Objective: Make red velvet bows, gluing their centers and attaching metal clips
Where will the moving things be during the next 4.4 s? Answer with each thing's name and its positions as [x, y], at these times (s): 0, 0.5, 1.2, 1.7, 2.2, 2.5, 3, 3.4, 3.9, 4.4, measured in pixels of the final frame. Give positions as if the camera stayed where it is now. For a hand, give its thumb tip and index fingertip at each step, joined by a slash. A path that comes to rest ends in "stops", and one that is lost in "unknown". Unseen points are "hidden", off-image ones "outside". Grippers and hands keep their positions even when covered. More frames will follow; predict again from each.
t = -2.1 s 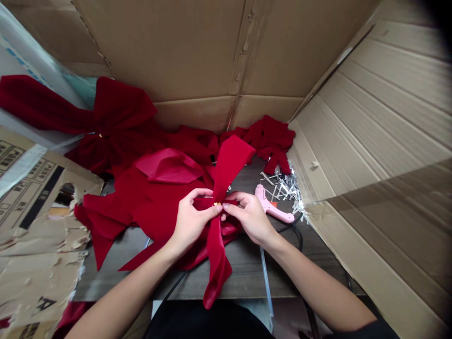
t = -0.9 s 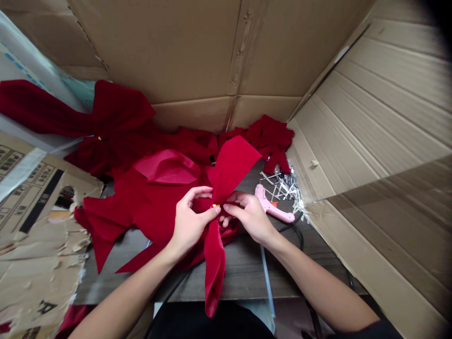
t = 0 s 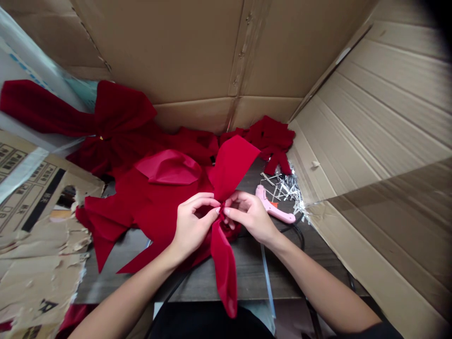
red velvet bow: [220, 208] [222, 208] [222, 207] [225, 205] [225, 205] [228, 207] [228, 207] [223, 202] [221, 198] [221, 202]
left hand: [220, 207]/[219, 206] [226, 213]/[225, 205] [224, 210]/[223, 198] [231, 213]/[220, 202] [231, 213]/[218, 214] [232, 215]/[225, 214] [226, 216]/[230, 218] [222, 205]/[219, 199] [224, 203]/[224, 199] [223, 205]/[219, 204]
right hand: [223, 209]/[228, 207] [220, 207]/[228, 206] [223, 204]/[227, 199] [226, 204]/[234, 207] [228, 206]/[237, 213] [231, 209]/[240, 214] [233, 200]/[230, 205] [225, 207]/[232, 197] [224, 201]/[228, 203] [223, 199]/[227, 205]

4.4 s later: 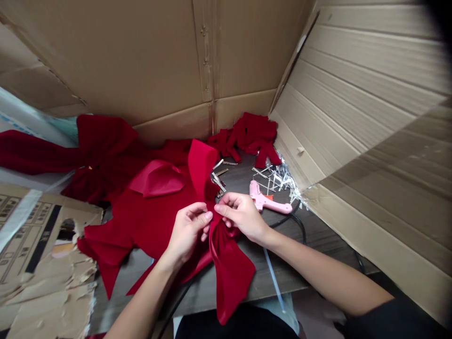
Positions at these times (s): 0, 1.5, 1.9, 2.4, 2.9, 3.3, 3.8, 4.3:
left hand: [215, 212]/[211, 212] [217, 217]/[216, 205] [215, 217]/[213, 203] [208, 229]/[205, 202] [219, 215]/[214, 202] [217, 214]/[214, 204] stops
right hand: [213, 206]/[220, 211] [213, 212]/[221, 213] [216, 212]/[223, 215] [215, 223]/[215, 206] [221, 211]/[223, 212] stops

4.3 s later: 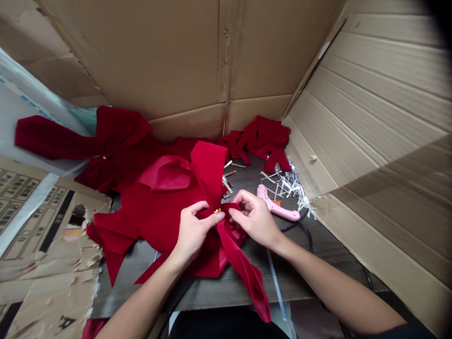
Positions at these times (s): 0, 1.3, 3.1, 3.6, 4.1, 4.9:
red velvet bow: [218, 211] [217, 214] [224, 209] [226, 216] [225, 213] [218, 210]
left hand: [225, 213]/[222, 206] [230, 224]/[221, 201] [231, 218]/[225, 217] [230, 221]/[222, 221] [225, 218]/[221, 217] [221, 211]/[215, 213]
right hand: [229, 210]/[234, 210] [227, 215]/[218, 214] [228, 210]/[230, 220] [233, 211]/[231, 216] [226, 221]/[236, 227] [223, 206]/[226, 212]

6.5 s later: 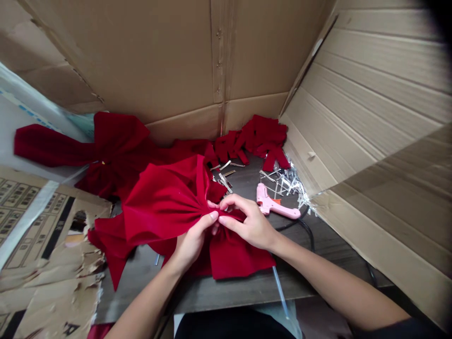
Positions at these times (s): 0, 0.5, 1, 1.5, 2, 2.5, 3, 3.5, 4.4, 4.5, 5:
red velvet bow: [215, 213] [216, 210] [217, 212] [219, 223] [225, 230] [226, 227] [223, 229] [224, 225] [221, 223] [222, 223] [220, 213]
left hand: [216, 211]/[219, 216] [215, 209]/[219, 227] [221, 215]/[215, 208] [221, 231]/[221, 214] [228, 240]/[229, 225] [231, 234]/[229, 225] [226, 239]/[222, 230] [225, 234]/[222, 225] [229, 233]/[224, 220] [229, 235]/[222, 220] [222, 217]/[221, 209]
right hand: [220, 218]/[222, 213] [222, 215]/[222, 214] [222, 217]/[225, 214] [225, 223]/[228, 216] [239, 227]/[242, 227] [233, 229]/[243, 232] [230, 225]/[240, 229] [231, 219]/[240, 223] [227, 218]/[239, 221] [226, 221]/[238, 223] [227, 211]/[241, 218]

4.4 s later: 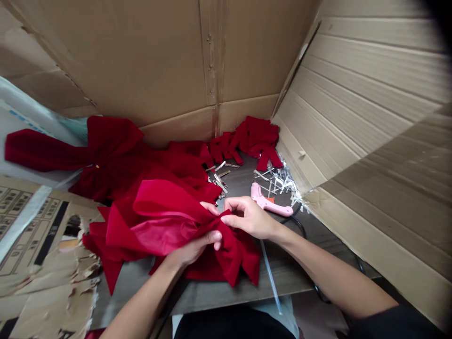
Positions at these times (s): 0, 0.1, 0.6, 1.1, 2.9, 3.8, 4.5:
red velvet bow: [215, 223] [215, 223] [214, 213] stops
left hand: [222, 232]/[218, 220] [222, 234]/[215, 220] [216, 217]/[215, 209] [216, 215]/[214, 198] [217, 218]/[211, 209] [213, 213]/[210, 212] [215, 216]/[209, 224]
right hand: [220, 218]/[232, 220] [219, 220]/[232, 222] [220, 211]/[234, 217] [217, 212]/[226, 215] [217, 215]/[224, 216] [216, 218]/[218, 209] [215, 219]/[217, 210]

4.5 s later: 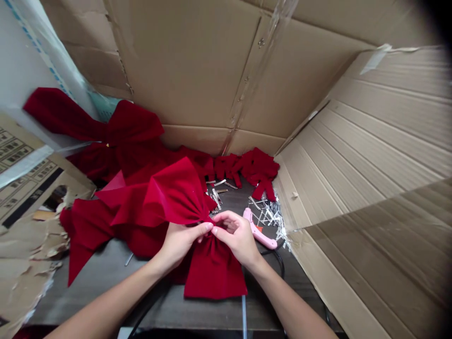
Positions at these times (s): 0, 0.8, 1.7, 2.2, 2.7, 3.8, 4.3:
left hand: [213, 226]/[203, 232] [212, 226]/[204, 224] [212, 226]/[213, 217] stops

